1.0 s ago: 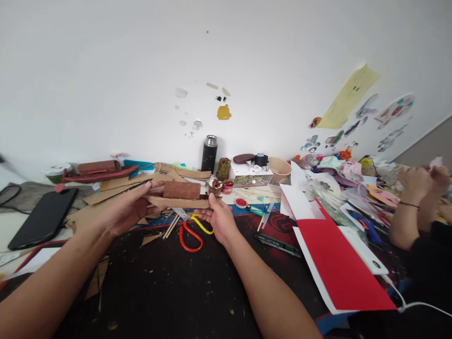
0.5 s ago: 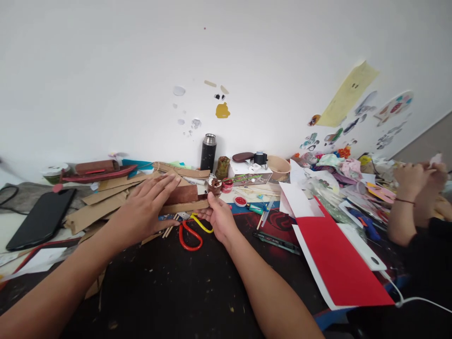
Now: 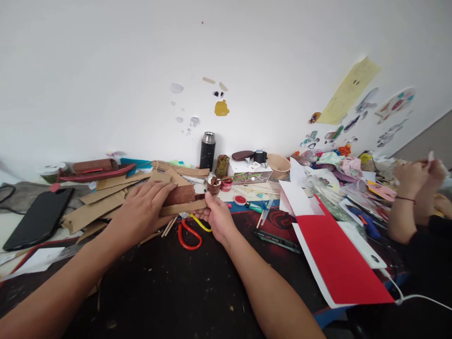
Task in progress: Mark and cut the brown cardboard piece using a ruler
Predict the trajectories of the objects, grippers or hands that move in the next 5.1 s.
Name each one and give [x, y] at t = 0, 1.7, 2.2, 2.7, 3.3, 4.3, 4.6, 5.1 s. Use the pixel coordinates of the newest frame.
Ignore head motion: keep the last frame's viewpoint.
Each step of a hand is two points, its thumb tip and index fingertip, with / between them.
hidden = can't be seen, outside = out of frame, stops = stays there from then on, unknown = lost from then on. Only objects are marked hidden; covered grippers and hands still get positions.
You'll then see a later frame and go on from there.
brown cardboard boat model: [179, 200] [178, 200] [173, 199] [167, 208] [162, 222] [155, 211] [139, 180] [140, 179]
left hand: [177, 210]/[176, 186] [180, 214]/[177, 178] [89, 151]/[121, 161] [147, 179]/[159, 183] [153, 210]/[162, 196] [148, 202]/[156, 196] [127, 170]/[143, 170] [128, 172]/[141, 170]
right hand: [205, 191]/[202, 199] [207, 187]/[200, 196] [209, 187]/[202, 195] [206, 192]/[198, 199] [199, 197]/[194, 203] [207, 188]/[197, 195] [213, 187]/[208, 196] [192, 200]/[191, 198]

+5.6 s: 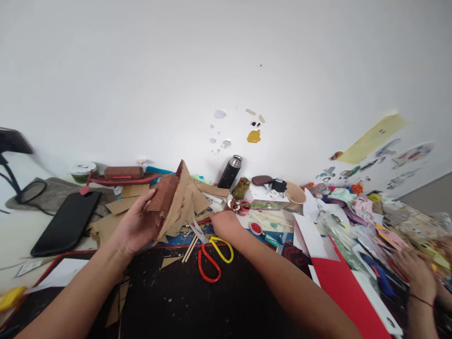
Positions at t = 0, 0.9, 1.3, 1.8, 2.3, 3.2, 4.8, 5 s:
brown cardboard boat model: [169, 199] [174, 202] [184, 214] [189, 229] [189, 231] [189, 235] stops
red pencil: [204, 220] [227, 218] [233, 231] [232, 242] [230, 244] stops
left hand: [161, 192]/[176, 189] [166, 196]/[178, 192] [179, 208]/[190, 208] [188, 216]/[194, 223] [188, 218]/[195, 224] [187, 222]/[195, 230] stops
right hand: [216, 221]/[212, 218] [219, 226]/[221, 232] [223, 218]/[211, 232] [219, 231]/[211, 235] [221, 230]/[210, 238] [219, 231]/[210, 239] [215, 233]/[207, 245] [218, 230]/[210, 242]

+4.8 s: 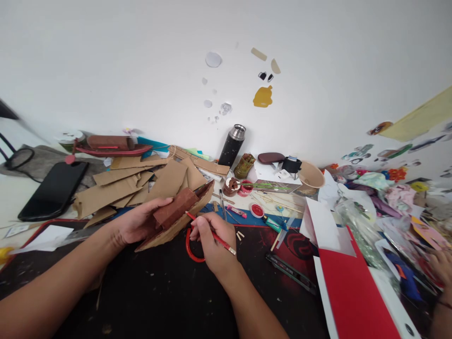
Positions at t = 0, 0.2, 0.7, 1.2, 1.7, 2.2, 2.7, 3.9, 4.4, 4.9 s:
right hand: [198, 216]/[190, 227] [202, 213]/[194, 224] [202, 214]/[194, 224] [197, 218]/[190, 231] [193, 221]/[186, 235] [191, 222]/[184, 236] [189, 223]/[182, 238] [205, 211]/[197, 224] [206, 213]/[196, 223] [201, 217]/[192, 225]

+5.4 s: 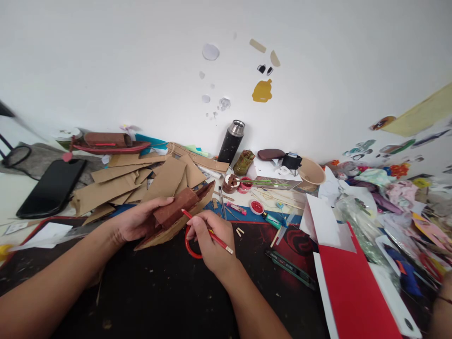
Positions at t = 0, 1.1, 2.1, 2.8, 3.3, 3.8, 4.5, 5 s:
red pencil: [208, 232] [207, 231] [203, 234] [204, 234] [201, 237] [209, 230] [212, 227] [217, 226]
right hand: [193, 216]/[186, 227] [192, 216]/[185, 227] [187, 219]/[181, 232] [187, 221]/[181, 233] [183, 225]/[178, 238] [195, 215]/[189, 225] [199, 212]/[192, 222] [207, 208]/[198, 218]

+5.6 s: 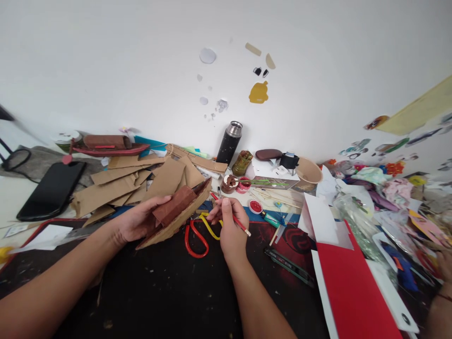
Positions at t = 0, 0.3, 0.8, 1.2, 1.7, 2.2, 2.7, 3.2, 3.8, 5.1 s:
brown cardboard boat model: [177, 212] [174, 204] [173, 191] [172, 185] [171, 182] [181, 183] [179, 198] [157, 238] [155, 245] [156, 215]
red pencil: [230, 214] [230, 212] [218, 214] [210, 217] [206, 219] [228, 209] [234, 206] [219, 210] [211, 214] [214, 217]
left hand: [174, 199]/[180, 204] [171, 191]/[180, 194] [166, 186]/[172, 182] [165, 186]/[166, 179] [169, 184]/[169, 170] [132, 171]/[172, 168] [121, 161]/[163, 166] [156, 209]/[175, 204] [162, 232]/[180, 209] [157, 191]/[162, 189]
right hand: [225, 196]/[215, 204] [224, 195]/[216, 201] [208, 203]/[204, 204] [196, 211]/[196, 205] [187, 214]/[193, 207] [211, 200]/[210, 203] [218, 195]/[217, 208] [197, 207]/[206, 217] [191, 215]/[199, 225] [211, 205]/[201, 218]

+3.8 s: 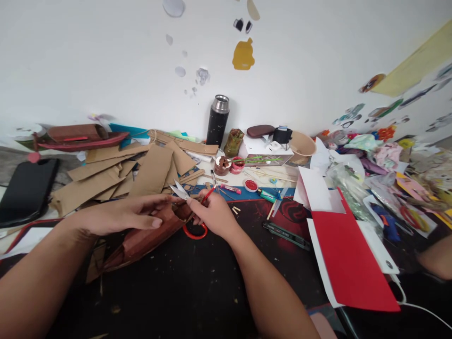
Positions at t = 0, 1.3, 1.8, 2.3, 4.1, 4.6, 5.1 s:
brown cardboard boat model: [150, 234] [147, 204] [147, 205] [147, 206] [165, 212] [151, 213] [151, 216]
left hand: [156, 220]/[172, 196] [143, 180]/[149, 178] unknown
right hand: [184, 201]/[194, 209] [200, 186]/[194, 201] [196, 192]/[185, 207] [197, 190]/[186, 198] [196, 193]/[185, 189] [187, 205]/[178, 194] [188, 201]/[179, 193]

